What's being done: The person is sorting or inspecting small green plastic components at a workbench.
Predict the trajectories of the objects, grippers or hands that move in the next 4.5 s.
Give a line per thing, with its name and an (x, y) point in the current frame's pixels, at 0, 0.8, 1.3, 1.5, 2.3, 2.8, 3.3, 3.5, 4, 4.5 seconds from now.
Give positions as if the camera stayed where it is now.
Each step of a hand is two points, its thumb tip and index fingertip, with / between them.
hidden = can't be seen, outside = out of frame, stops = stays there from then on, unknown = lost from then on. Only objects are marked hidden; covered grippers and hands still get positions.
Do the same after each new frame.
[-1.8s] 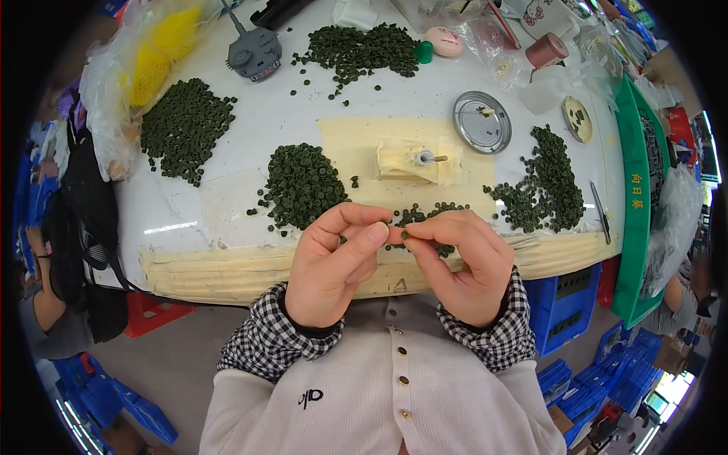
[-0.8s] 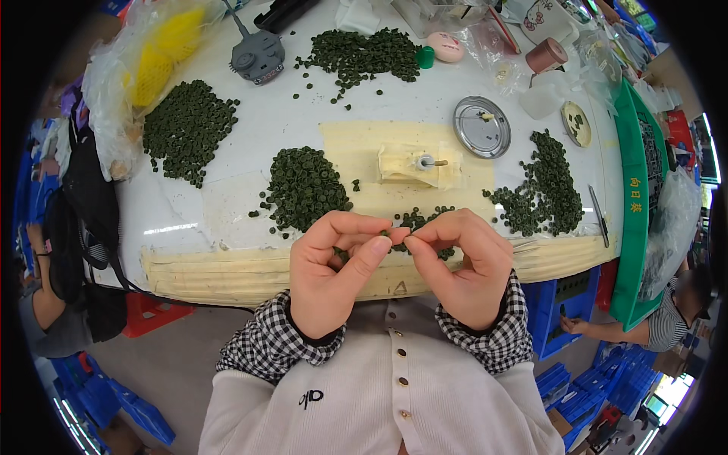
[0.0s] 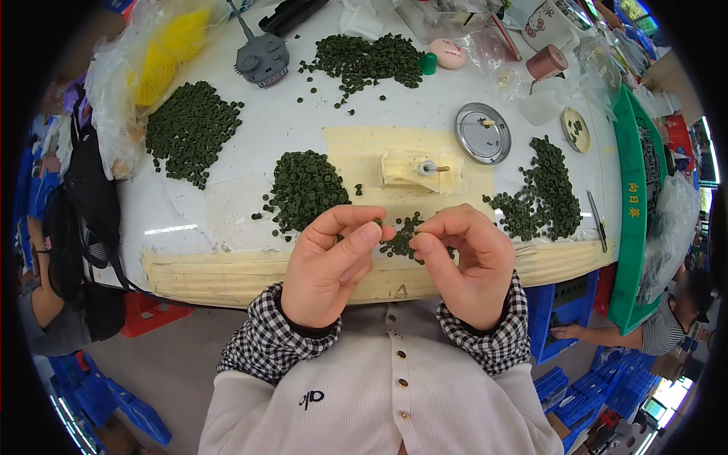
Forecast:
small green plastic wheel: (378, 222) (394, 238) (404, 247) (401, 252) (393, 244) (401, 262) (401, 258) (400, 256) (397, 262) (313, 225)
left hand: (364, 229)/(378, 211) (381, 250)/(385, 228) (383, 249)/(394, 239) (382, 252)/(396, 246) (385, 255)/(391, 241) (392, 267)/(396, 255) (387, 261)/(394, 260) (387, 260)/(394, 255) (384, 266)/(388, 260) (301, 228)/(310, 230)
right hand: (418, 241)/(422, 232) (411, 238)/(416, 228) (412, 244)/(420, 236) (411, 249)/(417, 240) (413, 253)/(406, 243) (407, 262)/(411, 250) (403, 262)/(412, 252) (405, 259)/(410, 249) (405, 267)/(404, 255) (424, 241)/(427, 227)

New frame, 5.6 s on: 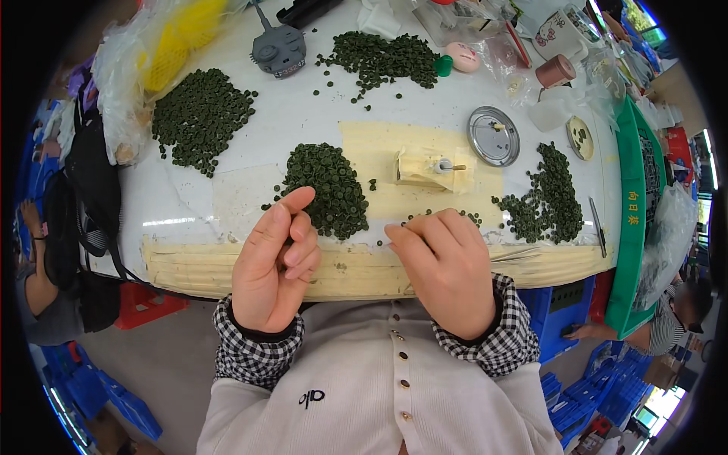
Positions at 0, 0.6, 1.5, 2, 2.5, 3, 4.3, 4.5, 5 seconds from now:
small green plastic wheel: hidden hidden hidden (387, 248) (390, 244) (397, 253) (405, 270) (405, 267) (401, 263)
small green plastic disc: (380, 242) (382, 248) (393, 237) (403, 250) (406, 251) hidden hidden hidden hidden
left hand: (276, 206)/(307, 188) (317, 231)/(339, 217) (368, 246)/(381, 232) (370, 247)/(389, 240) (374, 247)/(394, 231) (379, 253)/(400, 244) (394, 272)/(403, 266) (392, 272)/(401, 266) (390, 270)/(396, 261)
right hand: (408, 251)/(403, 228) (401, 259)/(402, 247) (407, 251)/(412, 238) (416, 254)/(417, 247) (414, 254)/(413, 246) (412, 250)/(416, 239) (410, 272)/(415, 261) (414, 269)/(416, 260) (413, 265)/(412, 255)

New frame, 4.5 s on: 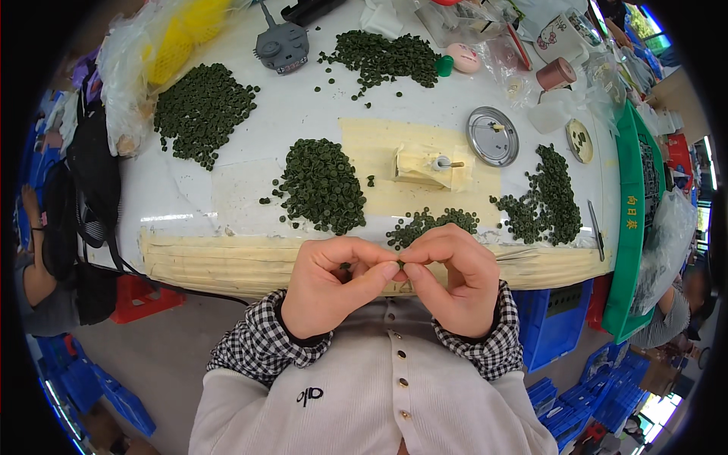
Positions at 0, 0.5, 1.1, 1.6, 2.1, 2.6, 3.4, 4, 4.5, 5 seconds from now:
small green plastic wheel: (400, 264) (396, 259) (397, 258) (348, 223) hidden hidden hidden hidden hidden hidden
left hand: (387, 269)/(397, 263) (385, 266)/(391, 258) (386, 267)/(391, 256) (336, 230)/(347, 230) (308, 227)/(325, 204) (311, 204)/(382, 203) (310, 197)/(398, 202) (316, 214)/(327, 240) (342, 233)/(367, 218) (343, 228)/(379, 227)
right hand: (410, 266)/(411, 256) (408, 262)/(407, 251) (408, 264)/(408, 251) (425, 247)/(428, 236) (396, 248)/(401, 239) (426, 240)/(429, 229) (402, 264)/(402, 254) (483, 326)/(481, 322) (503, 271)/(502, 260) (501, 261)/(505, 256)

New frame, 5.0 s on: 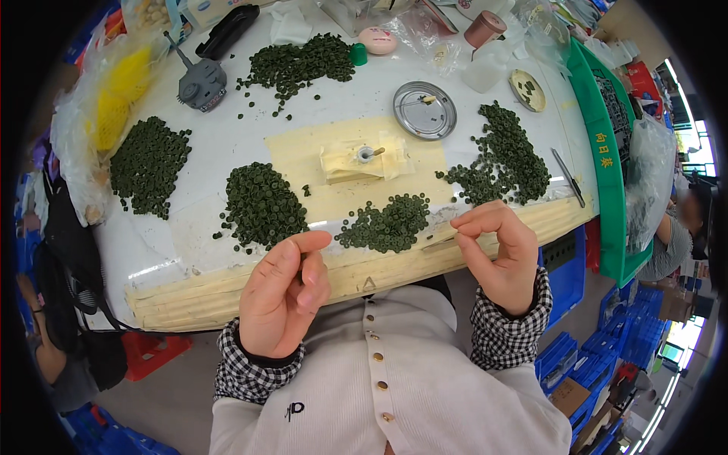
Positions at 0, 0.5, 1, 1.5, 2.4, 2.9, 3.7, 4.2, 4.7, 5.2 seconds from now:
small green plastic wheel: hidden hidden (305, 260) (316, 261) (337, 252) (341, 250) (348, 260) stops
left hand: (287, 245)/(321, 235) (295, 262)/(309, 254) (288, 257)/(307, 249) (299, 256)/(320, 249) (322, 260)/(330, 242) (334, 265)/(331, 245) (338, 272)/(339, 250) (338, 265)/(347, 255) stops
right hand: (463, 236)/(464, 230) (448, 235)/(450, 227) (443, 237)/(449, 230) (494, 240)/(485, 230) (362, 253)/(352, 239) (353, 253)/(350, 237) (359, 263)/(354, 252) (356, 262)/(355, 249) (356, 258)/(353, 247) (357, 263)/(356, 253)

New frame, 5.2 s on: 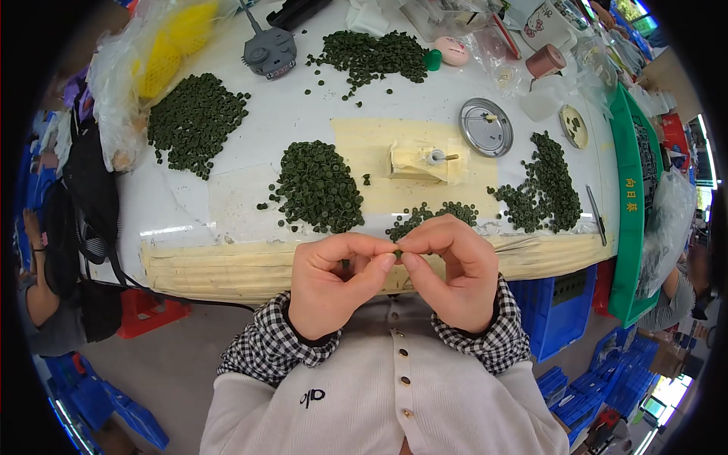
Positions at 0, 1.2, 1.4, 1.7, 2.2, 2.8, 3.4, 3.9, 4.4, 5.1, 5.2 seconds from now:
left hand: (385, 259)/(393, 247) (298, 224)/(321, 205) (290, 222)/(318, 216) (297, 221)/(324, 224) (366, 247)/(396, 240) (339, 237)/(355, 232) (336, 235)/(356, 244) (361, 253)/(377, 266) (364, 269)/(368, 256) (323, 250)/(316, 249) (311, 252)/(306, 250)
right hand: (407, 259)/(410, 249) (411, 234)/(415, 226) (420, 231)/(425, 220) (410, 239)/(413, 229) (406, 255)/(408, 239) (415, 241)/(420, 235) (393, 268)/(397, 262) (400, 271)/(400, 248) (519, 211)/(525, 199) (400, 245)/(407, 237) (395, 238)/(400, 230)

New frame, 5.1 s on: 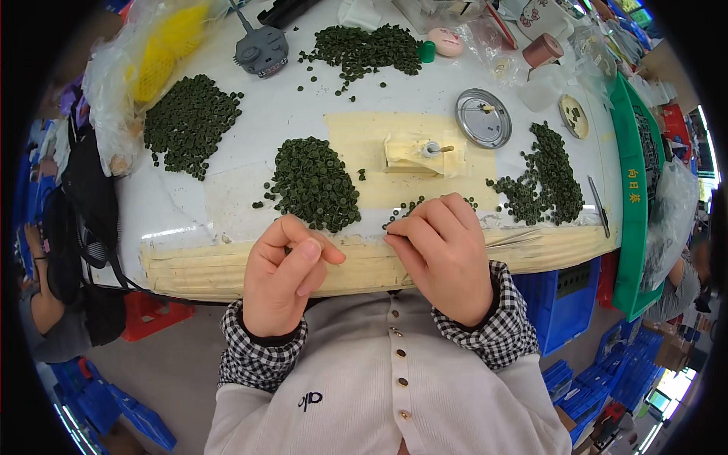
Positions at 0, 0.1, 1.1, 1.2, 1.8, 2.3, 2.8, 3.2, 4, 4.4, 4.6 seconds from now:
small green plastic wheel: hidden hidden (332, 246) (335, 247) (342, 249) (353, 249) (369, 248) (371, 243) stops
left hand: (318, 248)/(310, 247) (305, 250)/(300, 248) (322, 252)/(326, 236) (326, 253)/(330, 238) (335, 254)/(339, 237) (344, 256)/(352, 239) (354, 253)/(370, 236) (357, 248)/(370, 233) (362, 247)/(378, 234) stops
right hand: (397, 241)/(404, 232) (392, 234)/(397, 225) (402, 244)/(406, 234) (400, 242)/(402, 232) (408, 227)/(410, 218) (422, 231)/(415, 219) (401, 250)/(395, 241) (397, 258)/(389, 243) (404, 247)/(401, 236) (397, 252)/(394, 237) (395, 257)/(385, 238)

